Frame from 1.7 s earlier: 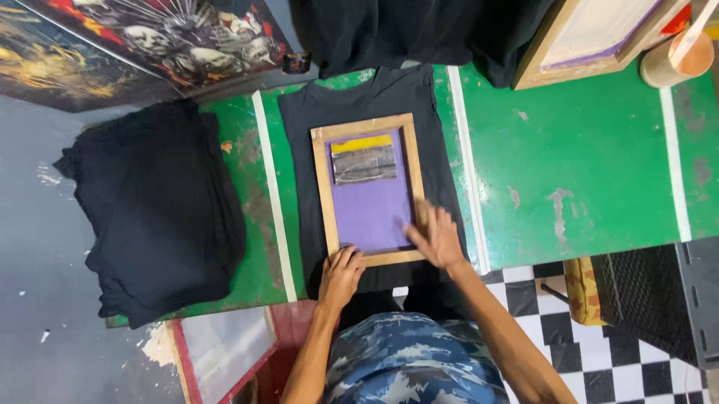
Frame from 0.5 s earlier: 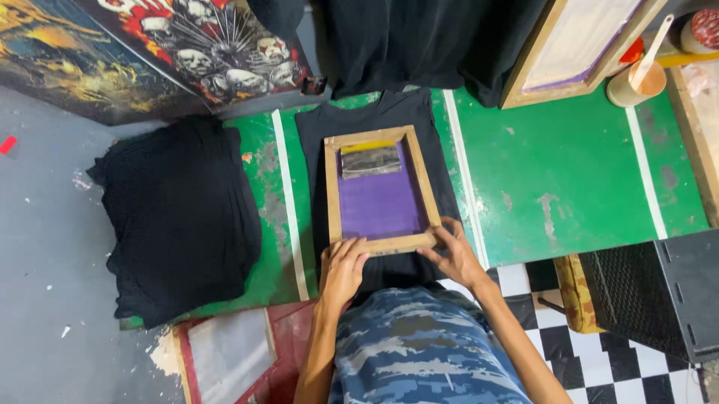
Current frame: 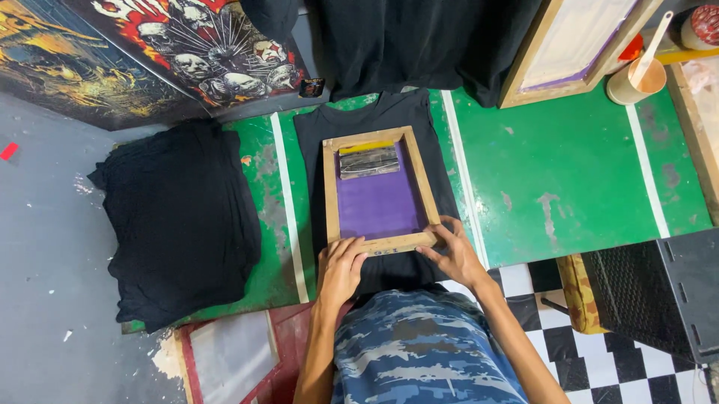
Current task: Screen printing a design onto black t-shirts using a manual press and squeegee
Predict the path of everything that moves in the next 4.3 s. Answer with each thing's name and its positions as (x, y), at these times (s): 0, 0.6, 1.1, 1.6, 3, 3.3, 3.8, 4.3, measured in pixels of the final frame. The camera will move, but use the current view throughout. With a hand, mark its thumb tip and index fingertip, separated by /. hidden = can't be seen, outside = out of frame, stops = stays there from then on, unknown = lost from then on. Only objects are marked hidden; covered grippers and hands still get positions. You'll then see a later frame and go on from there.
squeegee with yellow blade: (368, 159) (368, 159) (368, 159) (372, 157) (380, 164) (391, 229) (383, 162) (391, 207)
left hand: (366, 255)/(364, 239) (366, 255)/(365, 239) (374, 271)/(371, 258) (382, 195)/(377, 172) (393, 188)/(392, 168) (404, 258)/(406, 234) (395, 186)/(398, 167) (403, 233)/(406, 209)
right hand: (419, 252)/(425, 232) (420, 250)/(425, 231) (420, 267)/(421, 251) (419, 202)/(429, 196) (426, 203)/(433, 196) (430, 202)/(434, 198) stops

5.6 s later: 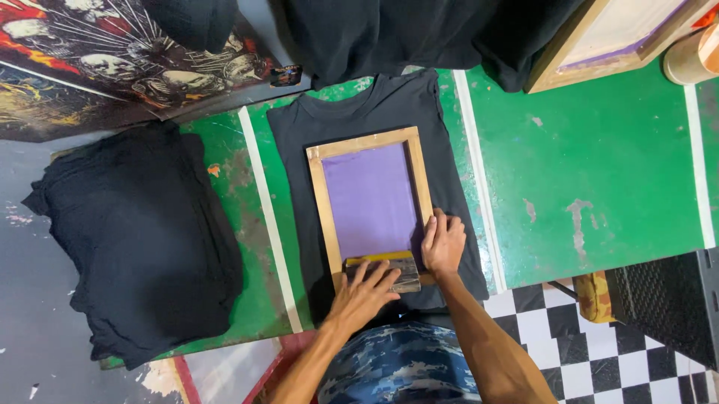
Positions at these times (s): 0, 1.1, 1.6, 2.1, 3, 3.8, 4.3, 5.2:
wooden screen frame with purple mesh: (372, 210) (373, 212) (372, 215) (371, 212) (371, 213) (362, 215) (365, 229) (369, 232)
squeegee with yellow blade: (382, 274) (384, 261) (371, 176) (387, 260) (370, 176) (351, 205) stops
left hand: (397, 302)/(398, 271) (400, 294)/(401, 268) (386, 207)/(386, 182) (400, 292)/(397, 266) (380, 209)/(384, 181) (370, 298)/(342, 266) (357, 308)/(336, 296) (349, 306)/(323, 290)
right hand: (433, 220)/(435, 211) (434, 222)/(436, 213) (432, 223)/(434, 214) (431, 222)/(434, 213) (403, 230)/(434, 211) (411, 296)/(413, 264) (415, 306)/(421, 283) (419, 303)/(427, 271)

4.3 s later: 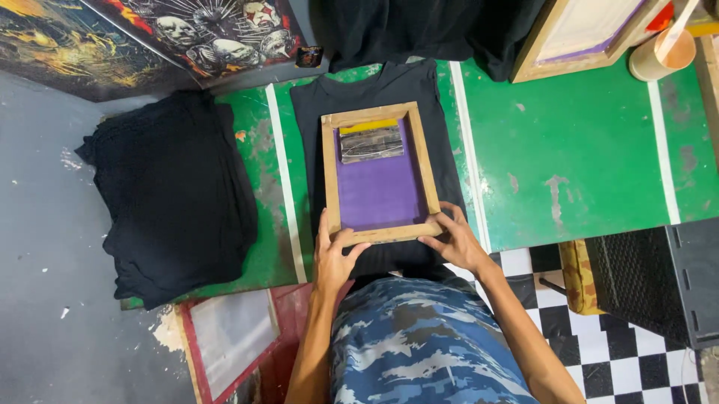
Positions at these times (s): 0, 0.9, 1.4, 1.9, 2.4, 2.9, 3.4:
wooden screen frame with purple mesh: (379, 174) (383, 166) (384, 167) (375, 179) (378, 188) (383, 192) (512, 192)
squeegee with yellow blade: (371, 140) (371, 140) (371, 140) (371, 140) (360, 135) (387, 129) (587, 123)
left hand: (369, 241)/(352, 231) (364, 226)/(343, 213) (367, 234)/(346, 222) (367, 252)/(350, 241) (343, 204)/(325, 191) (343, 201)/(331, 200) (466, 200)/(451, 198)
right hand: (419, 241)/(425, 223) (422, 228)/(430, 202) (420, 233)/(430, 199) (415, 229)/(432, 206) (417, 192)/(439, 180) (426, 198)/(439, 193) (561, 193)/(569, 188)

